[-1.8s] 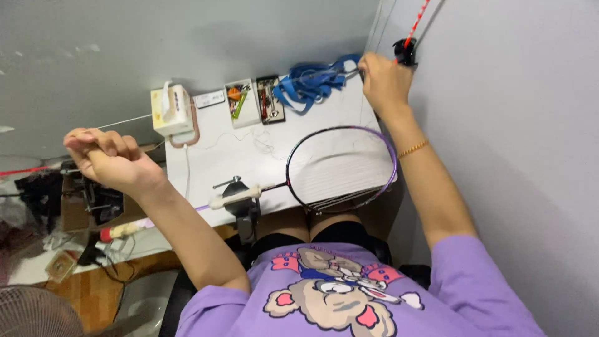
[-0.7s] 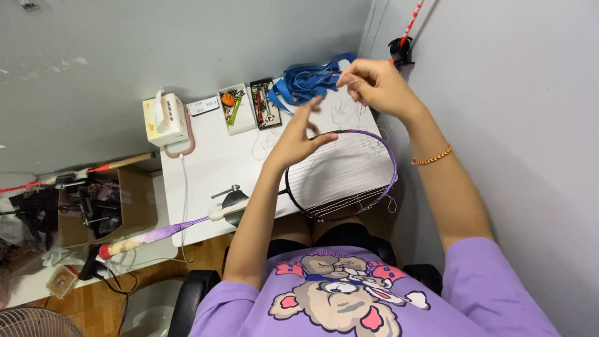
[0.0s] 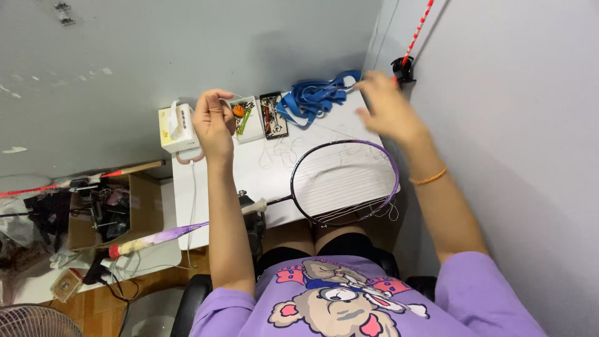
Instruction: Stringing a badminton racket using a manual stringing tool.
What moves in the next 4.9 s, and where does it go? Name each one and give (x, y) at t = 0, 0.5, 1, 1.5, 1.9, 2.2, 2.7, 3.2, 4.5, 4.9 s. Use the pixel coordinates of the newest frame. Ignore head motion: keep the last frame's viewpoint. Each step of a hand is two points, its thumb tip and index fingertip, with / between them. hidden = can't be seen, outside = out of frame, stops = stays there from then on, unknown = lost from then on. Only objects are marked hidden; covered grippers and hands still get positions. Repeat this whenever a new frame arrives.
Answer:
thin white racket string: (285, 150) (285, 142) (289, 138) (305, 130) (288, 150) (289, 148) (312, 134) (317, 134) (382, 226) (385, 222)
left hand: (211, 95)/(230, 98) (155, 109)/(160, 114) (184, 126)/(200, 132) (205, 141)/(198, 137) (117, 197)/(126, 191) (244, 163)/(243, 163) (344, 204)/(356, 207) (336, 197)/(346, 198) (366, 258)/(379, 256) (344, 257)/(348, 259)
right hand: (358, 112)/(357, 87) (352, 102)/(361, 111) (382, 70)/(375, 91) (384, 7)/(377, 29) (391, 37)/(385, 57) (366, 120)/(361, 92) (399, 190)/(391, 188) (395, 188)/(386, 188) (389, 209)/(383, 207) (382, 240)/(379, 247)

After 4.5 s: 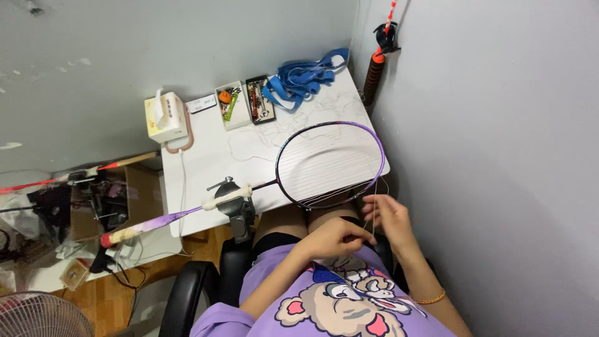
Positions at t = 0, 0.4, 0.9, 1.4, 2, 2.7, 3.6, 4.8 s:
thin white racket string: (374, 213) (378, 209) (369, 206) (352, 222) (332, 216) (339, 200) (333, 202) (213, 217)
left hand: (358, 246)/(372, 244) (338, 246)/(342, 248) (365, 222)/(373, 225) (323, 252)/(330, 252) (220, 211)/(217, 218) (343, 210)/(345, 215) (341, 206)/(350, 235) (188, 196)/(203, 216)
right hand: (381, 196)/(375, 195) (375, 227)/(373, 235) (345, 256)/(340, 258) (363, 227)/(347, 219) (389, 196)/(377, 194) (339, 255)/(332, 260) (321, 294)/(316, 295) (359, 164)/(334, 162)

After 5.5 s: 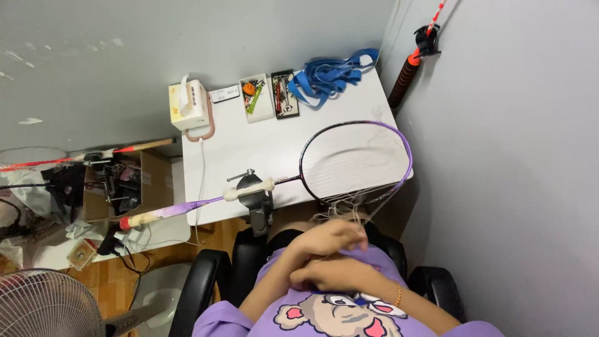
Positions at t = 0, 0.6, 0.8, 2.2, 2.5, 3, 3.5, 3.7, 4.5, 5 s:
thin white racket string: (348, 210) (317, 216) (303, 211) (336, 202) (342, 204) (342, 210) (343, 210) (346, 212) (350, 201) (341, 203)
left hand: (361, 246)/(363, 253) (290, 197)/(284, 205) (280, 186)/(293, 198) (339, 208)/(347, 215) (362, 231)/(363, 235) (361, 225)/(362, 232) (357, 230)/(360, 235) (357, 234)/(363, 238) (354, 210)/(370, 226) (360, 216)/(360, 224)
right hand: (314, 288)/(301, 290) (375, 199)/(370, 194) (335, 232)/(327, 233) (337, 243)/(340, 242) (352, 261)/(346, 258) (381, 198)/(385, 212) (402, 188)/(393, 193) (399, 192)/(391, 202) (328, 270)/(348, 271) (385, 174)/(362, 184)

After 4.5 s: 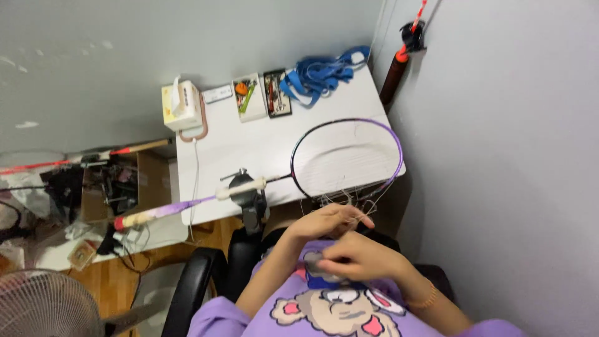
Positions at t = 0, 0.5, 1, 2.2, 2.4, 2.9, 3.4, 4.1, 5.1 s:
thin white racket string: (346, 201) (339, 203) (274, 224) (339, 203) (340, 207) (340, 217) (340, 212) (302, 219) (267, 160)
left hand: (351, 210)/(367, 226) (357, 216)/(357, 224) (267, 228)/(268, 239) (350, 200)/(362, 216) (369, 221)/(379, 236) (356, 209)/(352, 223) (360, 219)/(353, 231) (302, 221)/(304, 223) (238, 148)/(236, 139)
right hand: (325, 270)/(346, 271) (382, 174)/(359, 184) (392, 174)/(371, 170) (333, 267)/(351, 263) (333, 276)/(341, 272) (396, 181)/(373, 201) (385, 185)/(379, 193) (316, 282)/(290, 281) (373, 128)/(381, 125)

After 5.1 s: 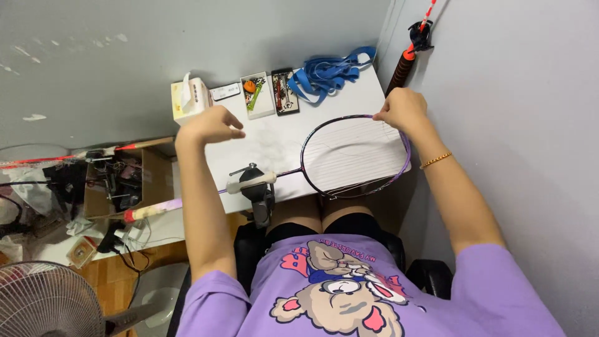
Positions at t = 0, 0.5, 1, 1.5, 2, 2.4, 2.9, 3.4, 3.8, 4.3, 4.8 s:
thin white racket string: (270, 150) (280, 139) (277, 141) (280, 144) (281, 139) (298, 137) (344, 127) (381, 124) (373, 132) (368, 127) (369, 129)
left hand: (241, 136)/(240, 127) (352, 120)/(352, 113) (355, 118)/(364, 111) (368, 119)/(374, 108) (372, 109)/(373, 104) (377, 109)/(379, 85) (361, 65)/(367, 62) (394, 117)/(389, 110) (383, 84)/(385, 84) (347, 34)/(357, 47) outside
right hand: (376, 119)/(384, 116) (373, 116)/(383, 124) (373, 120)/(373, 121) (380, 108)/(382, 107) (368, 97)/(373, 93) (380, 93)/(382, 95) (376, 114)/(376, 113) (411, 12)/(413, 9) (415, 14)/(420, 3) (382, 82)/(390, 57) (376, 95)/(399, 71)

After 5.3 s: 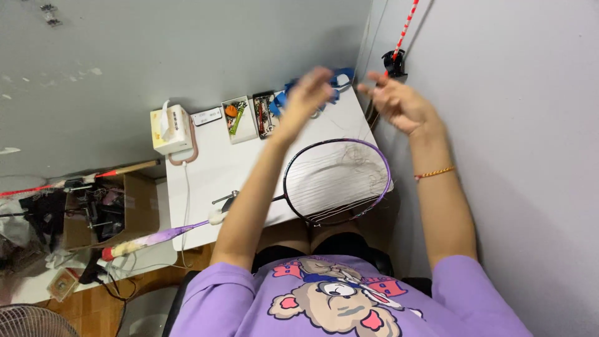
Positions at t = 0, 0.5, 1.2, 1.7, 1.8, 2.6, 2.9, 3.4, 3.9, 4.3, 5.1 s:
thin white racket string: (360, 154) (364, 151) (351, 147) (346, 139) (345, 139) (363, 153) (365, 151) (354, 131) (366, 126) (350, 135) (336, 131)
left hand: (330, 91)/(328, 72) (354, 101)/(364, 105) (217, 48)/(207, 46) (139, 38)/(123, 38) (138, 41)/(123, 40) (254, 71)/(247, 76) (348, 132)/(341, 134) (321, 64)/(331, 63) (354, 107)/(353, 77) (247, 20)/(244, 23) (233, 25)/(243, 37)
right hand: (379, 93)/(373, 76) (394, 59)/(404, 35) (362, 114)/(369, 110) (352, 134)/(356, 128) (352, 139)/(356, 135) (389, 92)/(393, 96) (380, 37)/(386, 33) (357, 65)/(360, 42) (427, 24)/(411, 48) (364, 122)/(359, 119) (357, 125)/(359, 114)

